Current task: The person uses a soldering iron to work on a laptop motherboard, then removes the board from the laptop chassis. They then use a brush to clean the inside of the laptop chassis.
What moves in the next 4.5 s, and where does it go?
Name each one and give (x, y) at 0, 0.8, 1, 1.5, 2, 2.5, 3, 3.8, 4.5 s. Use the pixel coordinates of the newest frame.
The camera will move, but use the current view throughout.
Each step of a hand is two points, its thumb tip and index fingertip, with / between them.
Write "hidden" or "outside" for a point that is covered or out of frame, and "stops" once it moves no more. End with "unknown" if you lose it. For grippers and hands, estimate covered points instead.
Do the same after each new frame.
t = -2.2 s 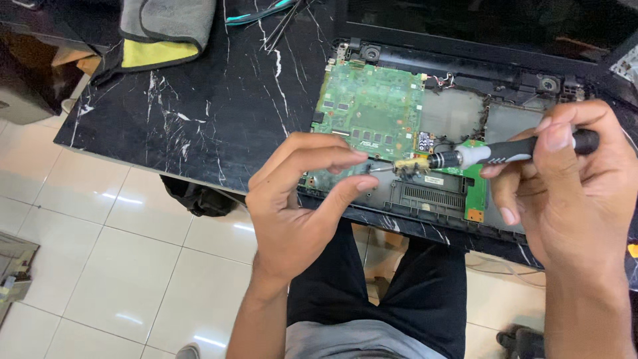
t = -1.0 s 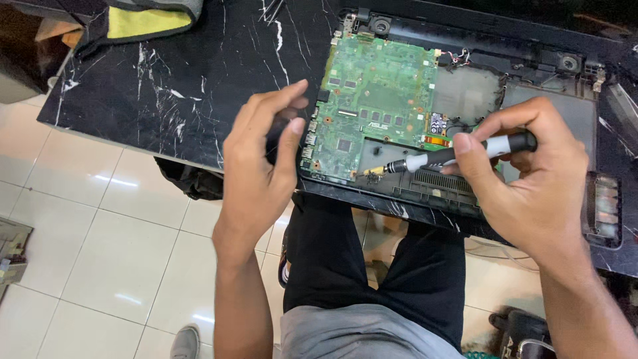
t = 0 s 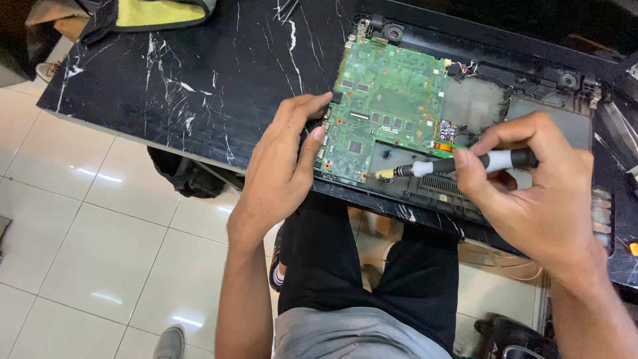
black and grey precision screwdriver: (454, 165) (392, 134) (398, 135) (392, 139) (391, 144) (390, 150) (392, 151) (392, 146) (385, 145)
left hand: (318, 128)/(330, 97) (362, 155)/(390, 119) (387, 149)/(378, 176) (397, 150)/(401, 146) (384, 126)/(370, 130) (408, 154)/(403, 138) (409, 157)/(395, 156) (393, 144)/(398, 132) (385, 146)/(372, 134)
right hand: (460, 150)/(485, 153) (374, 126)/(363, 94) (396, 149)/(366, 99) (401, 106)/(370, 54) (387, 121)/(347, 61) (410, 112)/(367, 55) (408, 117)/(368, 57) (404, 114)/(368, 50) (405, 112)/(365, 43)

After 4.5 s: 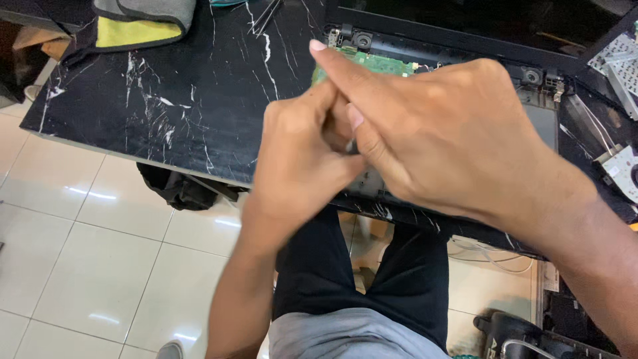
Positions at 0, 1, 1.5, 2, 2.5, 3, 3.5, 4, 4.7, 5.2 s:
black and grey precision screwdriver: (352, 145) (503, 124) (513, 146) (523, 158) (516, 155) (497, 120) (470, 120) (459, 123) (402, 95) hidden
left hand: (355, 146)/(340, 135) (408, 149)/(398, 121) (425, 147)/(430, 144) (424, 142)/(441, 144) (411, 146)/(419, 119) (375, 149)/(382, 145) (404, 184)/(369, 130) (404, 181)/(370, 133) (402, 182)/(368, 128) (400, 98)/(418, 94)
right hand: (365, 112)/(324, 51) (625, 98)/(566, 110) outside/(577, 129) (623, 159)/(576, 146) (621, 163)/(575, 148) (573, 108)/(546, 108) (464, 109)/(516, 103) (449, 113)/(498, 109) (405, 97)/(401, 74) (394, 55)/(408, 65)

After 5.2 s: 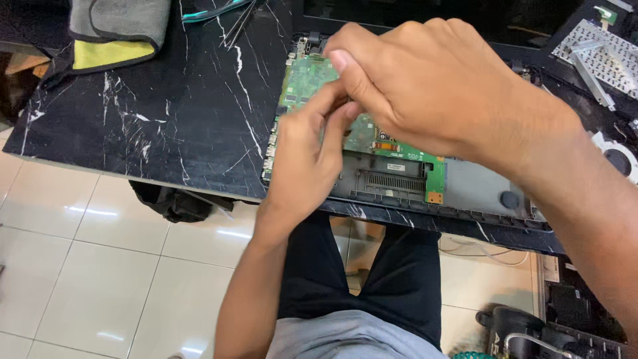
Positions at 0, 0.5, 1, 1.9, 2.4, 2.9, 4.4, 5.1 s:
black and grey precision screwdriver: hidden hidden hidden hidden hidden hidden (369, 108) (427, 101)
left hand: (351, 102)/(370, 97) (364, 112)/(367, 99) (355, 81)/(329, 110) (372, 99)/(335, 112) (360, 76)/(338, 92) (368, 110)/(370, 56) (286, 114)/(310, 88) (310, 139)/(312, 116)
right hand: (341, 61)/(360, 69) (347, 65)/(337, 42) (351, 73)/(329, 34) (369, 76)/(351, 46) (355, 68)/(339, 21) (350, 74)/(328, 22) (359, 132)/(349, 97) (425, 106)/(442, 78)

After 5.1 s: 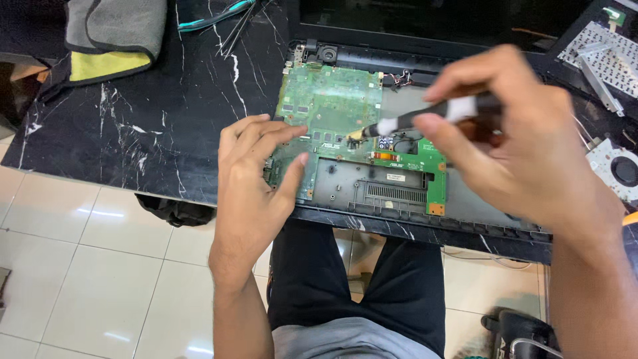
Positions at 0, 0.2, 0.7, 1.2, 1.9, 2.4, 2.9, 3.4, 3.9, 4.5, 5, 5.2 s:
black and grey precision screwdriver: (424, 117) (436, 129) (461, 130) (469, 132) (466, 153) (449, 154) (448, 154) (431, 142) (404, 114) hidden hidden hidden
left hand: (304, 155)/(306, 131) (325, 163)/(325, 138) (339, 148)/(342, 141) (333, 145)/(335, 142) (338, 152)/(342, 136) (379, 177)/(358, 145) (392, 188)/(362, 152) (391, 187)/(363, 154) (357, 149)/(366, 107) (404, 109)/(407, 77) (401, 123)/(419, 99) (401, 124)/(411, 137)
right hand: (422, 122)/(439, 93) (438, 131)/(465, 106) (488, 116)/(511, 110) (505, 114)/(528, 116) (490, 131)/(522, 137) (459, 144)/(485, 143) (458, 141)/(485, 142) (420, 141)/(425, 110) (370, 131)/(395, 79) (369, 84)/(357, 41) (381, 101)/(363, 51) (404, 83)/(380, 46)

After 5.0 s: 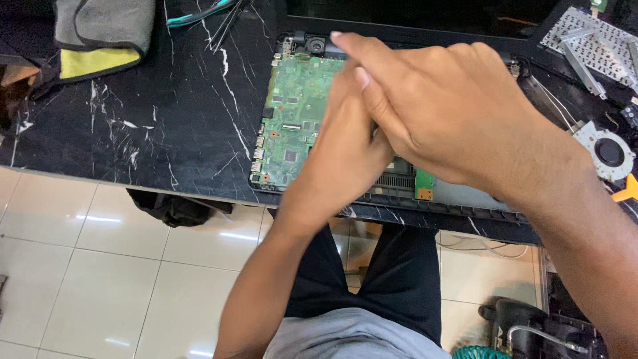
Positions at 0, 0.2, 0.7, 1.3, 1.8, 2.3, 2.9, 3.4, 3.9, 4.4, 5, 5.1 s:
black and grey precision screwdriver: hidden hidden (388, 106) (386, 102) (384, 98) (382, 108) (379, 120) (459, 82) (453, 108) (443, 110) (428, 125) (442, 142)
left hand: (386, 106)/(402, 80) (386, 106)/(396, 118) (391, 102)/(388, 123) (390, 107)/(357, 113) (399, 103)/(365, 95) (385, 93)/(386, 67) (400, 127)/(379, 95) (354, 130)/(359, 98) (389, 127)/(385, 114) (374, 113)/(382, 103) (366, 111)/(371, 100) (383, 113)/(390, 101)
right hand: (365, 83)/(346, 36) (386, 64)/(362, 30) (394, 61)/(370, 22) (375, 62)/(357, 20) (390, 57)/(372, 16) (377, 69)/(357, 24) (382, 74)/(358, 34) (561, 3)/(510, 45) (533, 54)/(492, 94) (467, 92)/(476, 115) (443, 121)/(463, 152) (449, 151)/(462, 173)

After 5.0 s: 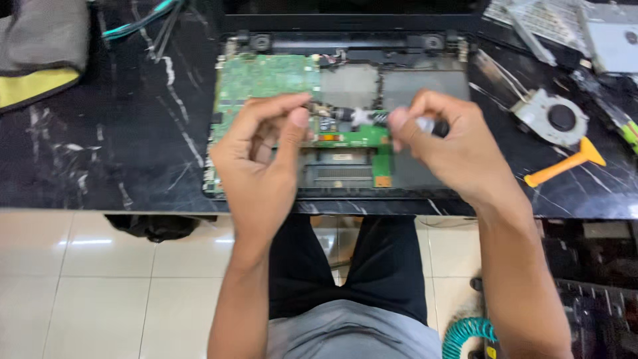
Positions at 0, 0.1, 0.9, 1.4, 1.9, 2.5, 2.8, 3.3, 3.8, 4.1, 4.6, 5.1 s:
black and grey precision screwdriver: (374, 118) (389, 134) (528, 145) (519, 143) (509, 142) stops
small wireless card with white label: (327, 124) (327, 124) (327, 124) (327, 124) (325, 121) (330, 113) (336, 106) (329, 106) stops
green laptop motherboard: (261, 90) (261, 90) (261, 90) (261, 90) (261, 90) (261, 90) (261, 90) (261, 90) (269, 103) stops
left hand: (302, 112)/(306, 100) (321, 112)/(327, 98) (533, 185)/(542, 166) (370, 151)/(353, 102) (291, 160)/(209, 102) (266, 163)/(203, 103) (266, 165)/(193, 107) (268, 160)/(180, 113) (269, 157)/(195, 117) (266, 156)/(206, 126) (266, 155)/(218, 145) (265, 155)/(221, 148)
right hand: (390, 112)/(412, 141) (397, 142)/(413, 162) (519, 142)/(535, 152) (436, 134)/(444, 128) (325, 134)/(324, 109) (329, 128)/(336, 103) (331, 117)/(346, 100) (324, 160)/(336, 126) (328, 148)/(334, 127) (329, 147)/(333, 126) (326, 149)/(331, 127) (329, 150)/(327, 124)

